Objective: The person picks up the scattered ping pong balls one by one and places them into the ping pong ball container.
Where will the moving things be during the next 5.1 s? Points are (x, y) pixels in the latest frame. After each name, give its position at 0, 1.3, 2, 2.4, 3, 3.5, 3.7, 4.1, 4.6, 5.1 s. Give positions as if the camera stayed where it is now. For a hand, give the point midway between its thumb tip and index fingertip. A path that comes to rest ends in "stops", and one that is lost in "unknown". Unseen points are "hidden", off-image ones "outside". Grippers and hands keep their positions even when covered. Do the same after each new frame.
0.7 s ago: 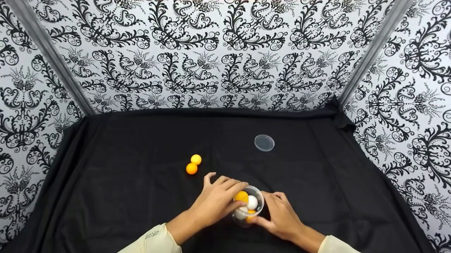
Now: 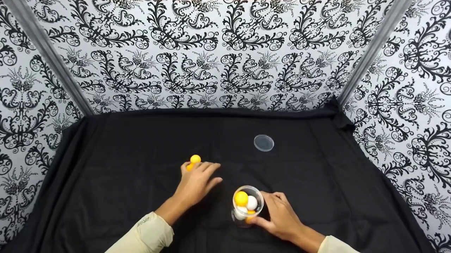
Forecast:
darker orange ping pong ball: (190, 167) (194, 173) (218, 171) (239, 180) (251, 200) (252, 200) (252, 200) (251, 207) stops
left hand: (222, 174) (199, 174) (224, 172) (245, 182) (257, 200) (258, 201) (258, 201) (257, 201) (255, 194) (228, 166)

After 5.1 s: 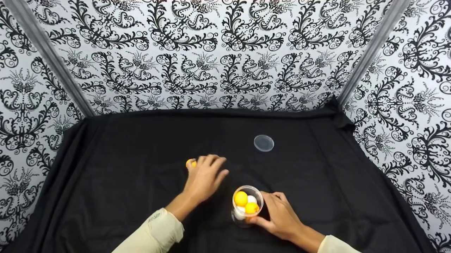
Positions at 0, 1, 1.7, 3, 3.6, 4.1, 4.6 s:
yellow-orange ping pong ball: (191, 164) (193, 165) (194, 164) (247, 185) (250, 194) stops
left hand: (227, 166) (199, 165) (199, 164) (251, 186) (254, 196) stops

